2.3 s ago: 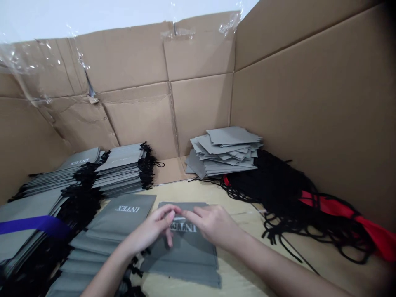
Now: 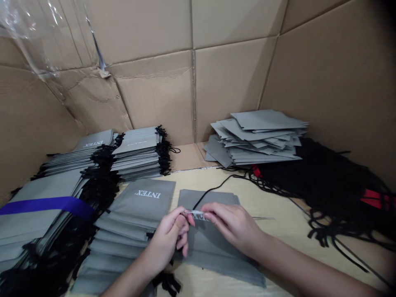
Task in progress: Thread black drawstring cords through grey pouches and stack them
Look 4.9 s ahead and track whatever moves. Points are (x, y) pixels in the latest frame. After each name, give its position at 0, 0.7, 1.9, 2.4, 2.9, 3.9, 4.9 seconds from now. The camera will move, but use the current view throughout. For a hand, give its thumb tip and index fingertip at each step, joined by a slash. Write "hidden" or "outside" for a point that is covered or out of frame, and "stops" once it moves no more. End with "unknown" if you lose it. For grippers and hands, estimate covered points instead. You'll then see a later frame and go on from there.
grey INTEX pouch: (210, 231) (210, 231) (210, 231) (210, 231) (210, 231) (207, 213) (222, 210)
black drawstring cord: (207, 192) (206, 193) (212, 199) (234, 201) (230, 203) (228, 197) (244, 194)
wire threading tool with white tips: (230, 216) (231, 220) (232, 230) (246, 247) (284, 195) (288, 210) (289, 218)
left hand: (186, 212)/(191, 224) (192, 221)/(192, 229) (187, 204)/(186, 216) (217, 207)/(215, 222) (242, 266)/(235, 247) (224, 240)/(221, 236) (219, 229)/(235, 225)
right hand: (207, 216)/(200, 215) (206, 220)/(202, 222) (205, 239)/(199, 233) (216, 259)/(206, 249) (248, 198)/(250, 205) (254, 217)/(253, 221) (252, 218)/(248, 219)

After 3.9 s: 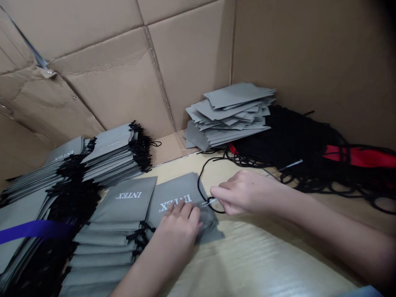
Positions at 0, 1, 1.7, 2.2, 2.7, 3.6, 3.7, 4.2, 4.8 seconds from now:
grey INTEX pouch: (183, 202) (186, 199) (180, 192) (180, 189) (180, 189) (183, 201) (182, 202) (177, 202) (177, 204)
black drawstring cord: (200, 181) (212, 176) (207, 181) (208, 181) (207, 181) (209, 179) (209, 179) (205, 180) (204, 177)
wire threading tool with white tips: (254, 182) (254, 190) (252, 199) (253, 198) (259, 198) (264, 196) (266, 197) (246, 190) (249, 201)
left hand: (200, 224)/(199, 220) (184, 218)/(198, 211) (173, 225)/(188, 211) (176, 225)/(188, 213) (180, 220)/(191, 210) (191, 213)/(196, 207) (191, 213)/(197, 207) (185, 207)/(193, 204) (184, 212)/(196, 207)
right hand: (224, 196)/(225, 200) (220, 198)/(218, 199) (216, 206)/(216, 208) (217, 206)/(216, 208) (215, 207)/(213, 205) (216, 211)/(215, 214) (217, 210)/(214, 215) (209, 205)/(213, 206) (215, 211)/(215, 215)

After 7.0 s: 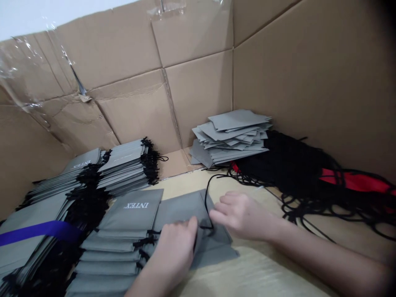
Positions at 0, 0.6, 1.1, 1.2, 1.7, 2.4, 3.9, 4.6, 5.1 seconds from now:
grey INTEX pouch: (179, 221) (186, 212) (189, 218) (190, 218) (181, 202) (182, 205) (188, 204) (190, 201) (193, 199)
black drawstring cord: (207, 202) (212, 189) (217, 187) (219, 187) (216, 193) (215, 193) (156, 200) stops
wire threading tool with white tips: (241, 206) (220, 187) (213, 204) (214, 204) (189, 191) (191, 193) stops
left hand: (186, 231)/(194, 231) (178, 216)/(175, 227) (174, 220)/(180, 228) (173, 216)/(178, 224) (149, 198)/(149, 195) (152, 194)/(151, 190) (157, 198)/(156, 198) (156, 203)/(160, 203) (149, 206)/(152, 197)
right hand: (218, 210)/(221, 219) (232, 179)/(229, 184) (219, 200)/(214, 204) (221, 198)/(215, 204) (218, 190)/(212, 193) (222, 190)/(215, 195) (214, 192)/(224, 199) (217, 190)/(222, 196) (220, 188)/(224, 192)

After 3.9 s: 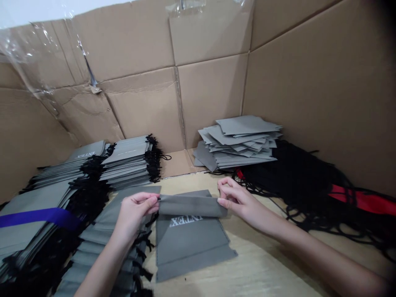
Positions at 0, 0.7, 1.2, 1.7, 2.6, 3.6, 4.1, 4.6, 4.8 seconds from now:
grey INTEX pouch: (191, 206) (192, 203) (195, 201) (193, 203) (187, 205) (202, 178) (41, 289) (168, 152) (206, 153)
black drawstring cord: (159, 199) (161, 202) (159, 201) (158, 203) (154, 209) (169, 163) (159, 137) (144, 97) (187, 121)
black drawstring cord: hidden hidden hidden hidden hidden hidden (208, 211) (193, 204) (187, 201)
wire threading tool with white tips: (198, 197) (197, 197) (195, 196) (194, 198) (188, 203) (195, 167) (190, 145) (184, 116) (214, 133)
left hand: (160, 197)/(158, 196) (158, 202)/(162, 201) (151, 203)/(155, 195) (156, 203)/(158, 201) (152, 201)/(154, 206) (115, 182)/(115, 207) (187, 237)/(200, 222) unknown
right hand: (218, 197)/(228, 205) (222, 195)/(226, 202) (223, 193)/(228, 198) (221, 195)/(226, 200) (226, 203)/(227, 211) (228, 187)/(232, 193) outside/(126, 281) (214, 147)/(220, 157) (237, 152)/(242, 159)

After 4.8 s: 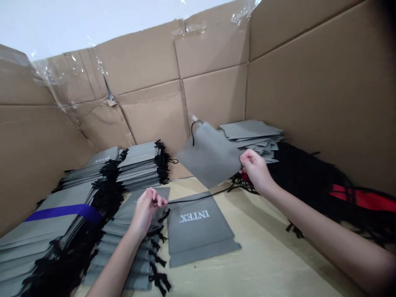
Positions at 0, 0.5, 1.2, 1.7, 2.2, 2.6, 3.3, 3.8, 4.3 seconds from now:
grey INTEX pouch: (210, 157) (203, 193) (202, 197) (202, 195) (202, 197) (203, 194) (198, 204) (195, 203) (187, 199)
black drawstring cord: (192, 130) (167, 195) (166, 202) (165, 199) (167, 202) (167, 201) (205, 200) (237, 200) (227, 199)
black drawstring cord: (195, 199) (188, 221) (184, 222) (186, 221) (187, 221) (190, 222) (215, 202) (232, 189) (173, 221)
wire threading tool with white tips: (217, 139) (195, 185) (189, 190) (190, 187) (193, 190) (194, 190) (202, 198) (238, 184) (250, 170)
left hand: (153, 187)/(155, 200) (162, 192)/(160, 192) (156, 192)/(155, 188) (156, 193)/(155, 187) (158, 197)/(158, 188) (152, 192)/(155, 190) (178, 208)/(175, 211) (176, 209)/(168, 220) (166, 203)/(158, 215)
right hand: (238, 156)/(243, 161) (226, 185)/(232, 191) (224, 189)/(229, 196) (225, 188)/(229, 194) (225, 188)/(230, 195) (226, 188)/(230, 195) (224, 193)/(220, 196) (237, 180)/(231, 185) (256, 170)/(248, 173)

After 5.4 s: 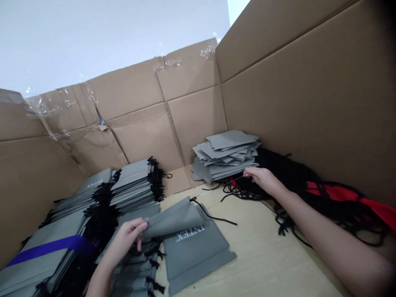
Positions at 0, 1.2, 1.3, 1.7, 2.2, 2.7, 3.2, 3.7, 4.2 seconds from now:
grey INTEX pouch: (173, 220) (178, 221) (178, 220) (177, 223) (172, 222) (155, 211) (158, 218) (159, 218) (146, 237)
black drawstring cord: (213, 217) (205, 224) (205, 224) (204, 229) (205, 232) (194, 216) (219, 237) (218, 236) (197, 225)
black drawstring cord: (148, 250) hidden hidden hidden (145, 249) (131, 246) (198, 228) (125, 247) (112, 257)
wire threading tool with white tips: (238, 178) (222, 205) (222, 205) (222, 205) (222, 205) (222, 205) (222, 205) (225, 207) (216, 214)
left hand: (147, 222)/(140, 234) (155, 226)/(153, 237) (155, 226)/(152, 237) (154, 226)/(151, 237) (150, 222)/(147, 231) (132, 212)/(133, 220) (144, 237)/(150, 221) (180, 225)/(184, 225) (172, 217)/(165, 232)
right hand: (252, 177)/(246, 180) (206, 225)/(207, 225) (205, 221)/(208, 222) (208, 230)/(207, 230) (214, 234)/(209, 233) (210, 220)/(201, 223) (226, 224)/(215, 213) (224, 214)/(227, 218) (216, 216)/(217, 220)

